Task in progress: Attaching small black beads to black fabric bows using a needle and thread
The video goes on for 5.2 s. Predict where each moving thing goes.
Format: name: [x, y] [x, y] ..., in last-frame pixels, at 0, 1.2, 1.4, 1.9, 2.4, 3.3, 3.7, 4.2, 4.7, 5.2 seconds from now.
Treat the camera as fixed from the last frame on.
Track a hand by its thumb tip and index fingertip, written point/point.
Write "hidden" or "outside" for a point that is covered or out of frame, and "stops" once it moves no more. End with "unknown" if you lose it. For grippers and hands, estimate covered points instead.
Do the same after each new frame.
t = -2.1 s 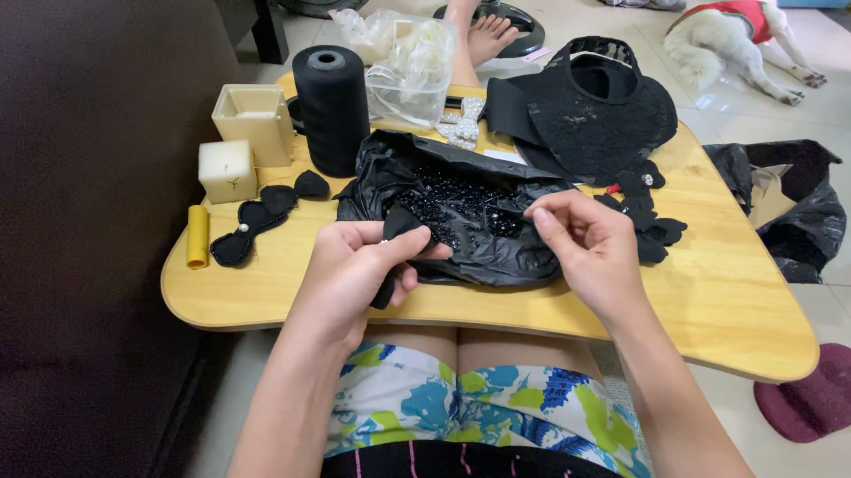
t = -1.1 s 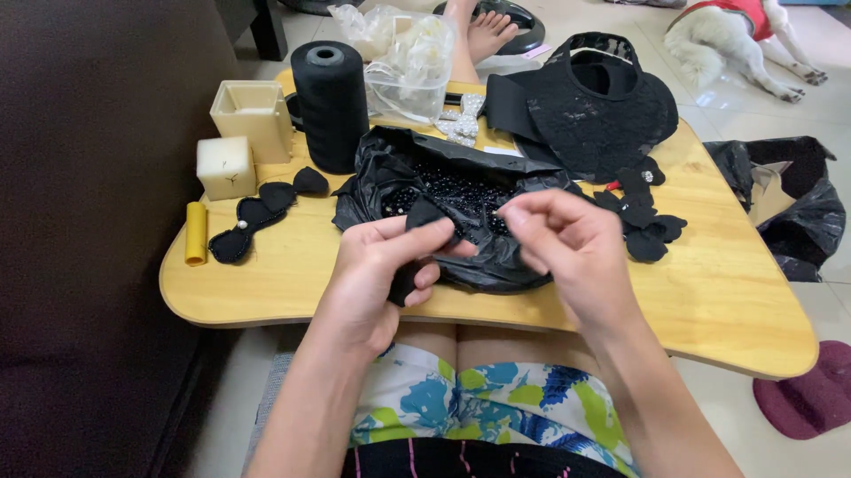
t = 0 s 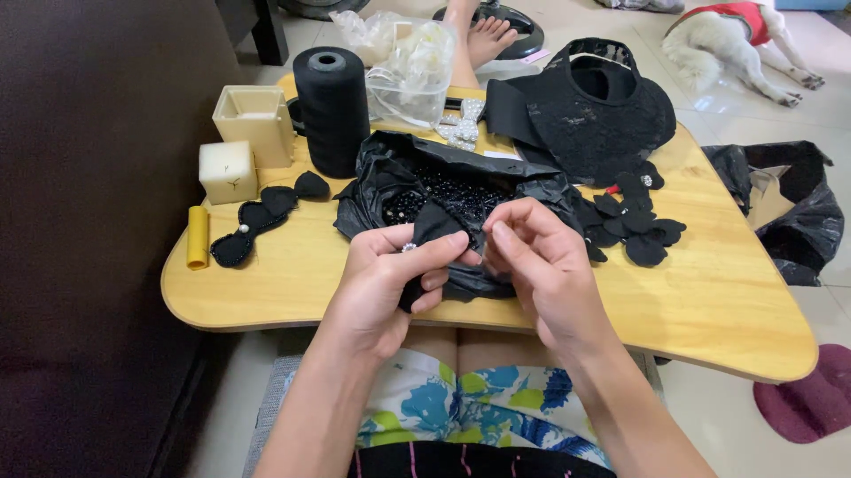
black fabric bow with rhinestone center: [420, 247] [427, 251] [427, 251] [430, 252] [421, 248] [351, 238] [380, 240] [383, 241] [395, 244] [404, 251]
threaded sewing needle: [484, 235] [481, 241] [480, 240] [483, 245] [464, 223] [439, 238] [429, 244] [429, 246] [435, 245] [438, 239]
left hand: [465, 234]/[459, 246] [472, 247]/[466, 255] [475, 247]/[462, 261] [478, 250]/[458, 265] [467, 243]/[456, 252] [382, 238]/[379, 235] [404, 238]/[406, 250] [409, 233]/[408, 244] [423, 242]/[421, 253] [433, 255]/[434, 252]
right hand: [498, 224]/[485, 223] [483, 228]/[481, 236] [481, 236]/[483, 246] [472, 240]/[484, 248] [479, 232]/[474, 203] [528, 197]/[523, 199] [448, 253]/[437, 256] [449, 253]/[432, 246] [446, 244]/[438, 255] [442, 242]/[454, 228]

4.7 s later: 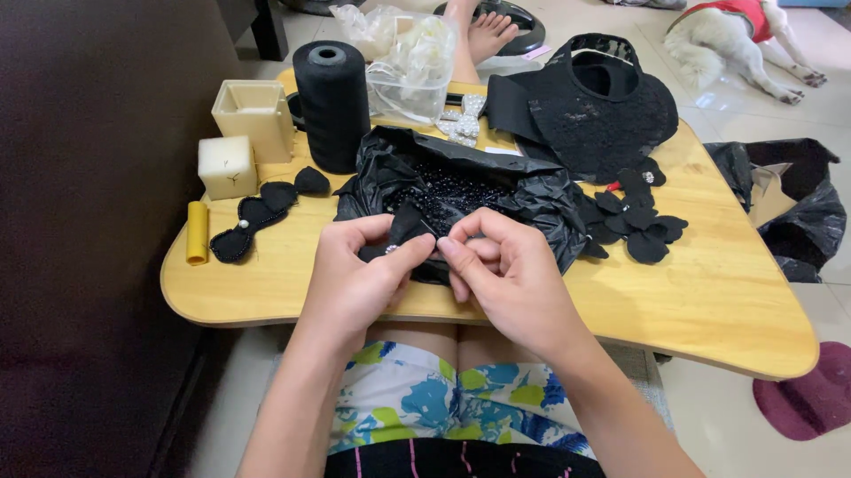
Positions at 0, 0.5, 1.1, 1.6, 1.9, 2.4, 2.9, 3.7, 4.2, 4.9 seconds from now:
black fabric bow with rhinestone center: [396, 242] [405, 249] [388, 235] [316, 219] [312, 219] [315, 219] [325, 229] [370, 246] [367, 244] [385, 249]
threaded sewing needle: [436, 243] [439, 237] [438, 224] [480, 233] [506, 213] [575, 181] [536, 192] [464, 207] [486, 202] [438, 237]
left hand: [424, 240]/[422, 251] [434, 253]/[435, 250] [420, 229]/[418, 231] [342, 204]/[336, 206] [339, 207]/[331, 209] [331, 211]/[331, 212] [352, 213]/[344, 219] [402, 240]/[398, 237] [399, 239]/[397, 237] [413, 248]/[412, 246]
right hand: [447, 242]/[439, 253] [444, 240]/[455, 226] [463, 230]/[449, 208] [488, 236]/[474, 247] [532, 216]/[514, 203] [600, 218]/[538, 167] [523, 211]/[506, 209] [454, 237]/[434, 233] [481, 222]/[455, 208] [445, 234]/[430, 234]

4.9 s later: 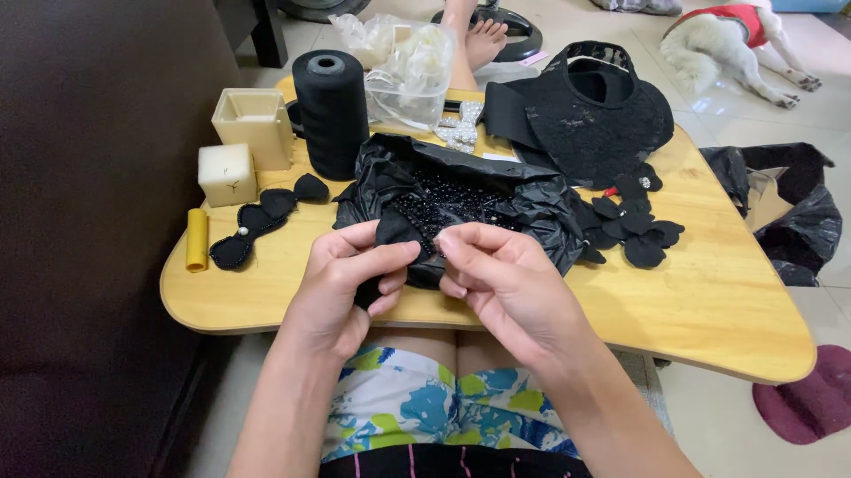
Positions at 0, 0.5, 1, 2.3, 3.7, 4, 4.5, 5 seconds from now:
black fabric bow with rhinestone center: [384, 252] [392, 255] [392, 256] [403, 257] [384, 248] [384, 246] [373, 243] [320, 235]
threaded sewing needle: [437, 240] [489, 217] [473, 252] [480, 235] [473, 234] [476, 247] [492, 243] [603, 204]
left hand: [412, 251]/[411, 249] [413, 254]/[423, 244] [404, 251]/[412, 241] [416, 257]/[424, 244] [403, 243]/[408, 230] [403, 243]/[407, 228] [395, 231]/[387, 227] [341, 220]/[327, 223]
right hand: [444, 237]/[430, 237] [485, 223]/[481, 223] [476, 241]/[472, 253] [485, 226]/[484, 228] [483, 231]/[459, 216] [485, 233]/[473, 236] [499, 239]/[492, 240] [606, 211]/[598, 206]

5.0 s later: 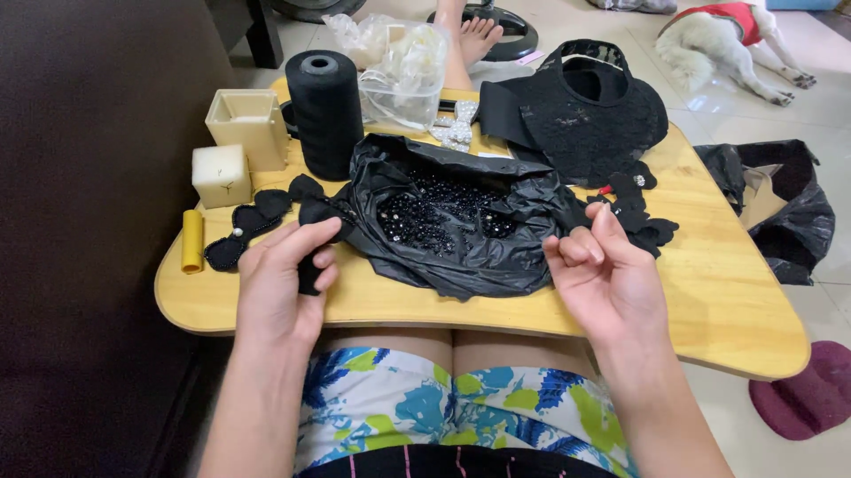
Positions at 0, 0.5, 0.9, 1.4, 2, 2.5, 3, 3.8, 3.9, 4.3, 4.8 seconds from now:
black fabric bow with rhinestone center: [316, 236] [351, 243] [380, 249] [382, 251] [387, 250] [395, 256] [421, 262] [393, 240] [391, 249] [390, 252] [448, 206]
threaded sewing needle: [598, 203] [508, 228] [427, 250] [428, 252] [429, 250] [435, 251] [444, 243] hidden hidden hidden hidden
left hand: [337, 221]/[323, 224] [374, 235]/[367, 234] [409, 242]/[399, 236] [408, 245]/[400, 235] [410, 247]/[404, 237] [421, 246]/[419, 244] [450, 274]/[443, 266] [413, 263]/[404, 264] [404, 271]/[395, 273] [405, 274]/[393, 275] [431, 221]/[439, 247]
right hand: [602, 210]/[593, 205] [520, 223]/[510, 226] [448, 264]/[432, 258] [452, 264]/[433, 261] [453, 263]/[434, 260] [444, 254]/[451, 253] [451, 244]/[438, 252] [570, 185]/[545, 196] [597, 176]/[572, 187] [622, 155]/[595, 175] [470, 221]/[466, 237]

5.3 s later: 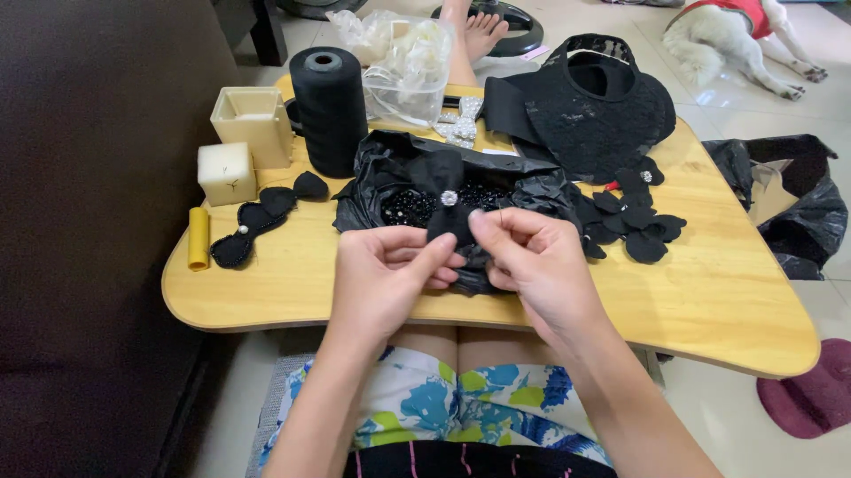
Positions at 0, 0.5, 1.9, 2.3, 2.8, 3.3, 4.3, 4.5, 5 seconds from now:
black fabric bow with rhinestone center: [448, 200] [384, 201] [461, 201] [359, 192] [354, 208] stops
threaded sewing needle: hidden [584, 196] hidden [519, 222] [477, 224] [454, 243] [459, 242] stops
left hand: [447, 243]/[447, 245] [372, 240]/[376, 245] [455, 243]/[455, 245] [349, 230]/[349, 235] [345, 245]/[336, 259] [343, 242]/[340, 251] stops
right hand: [472, 215]/[465, 230] [598, 177]/[583, 188] [473, 222]/[467, 232] [531, 211]/[518, 215] [487, 218]/[486, 219] [472, 257]/[463, 246] [477, 255]/[471, 249] stops

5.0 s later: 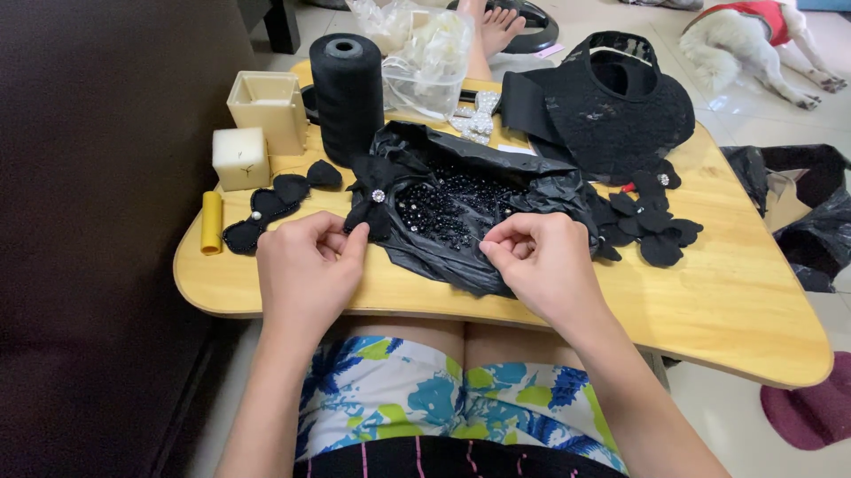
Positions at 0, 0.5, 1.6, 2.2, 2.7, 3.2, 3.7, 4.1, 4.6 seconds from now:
threaded sewing needle: [477, 240] [476, 241] [472, 238] [467, 234] [466, 229] [469, 235] [462, 238] stops
right hand: [494, 254]/[486, 246] [494, 254]/[487, 246] [490, 252]/[483, 244] [485, 244]/[478, 234] [485, 241]/[476, 233] [488, 246]/[478, 239] [481, 250]/[471, 242] stops

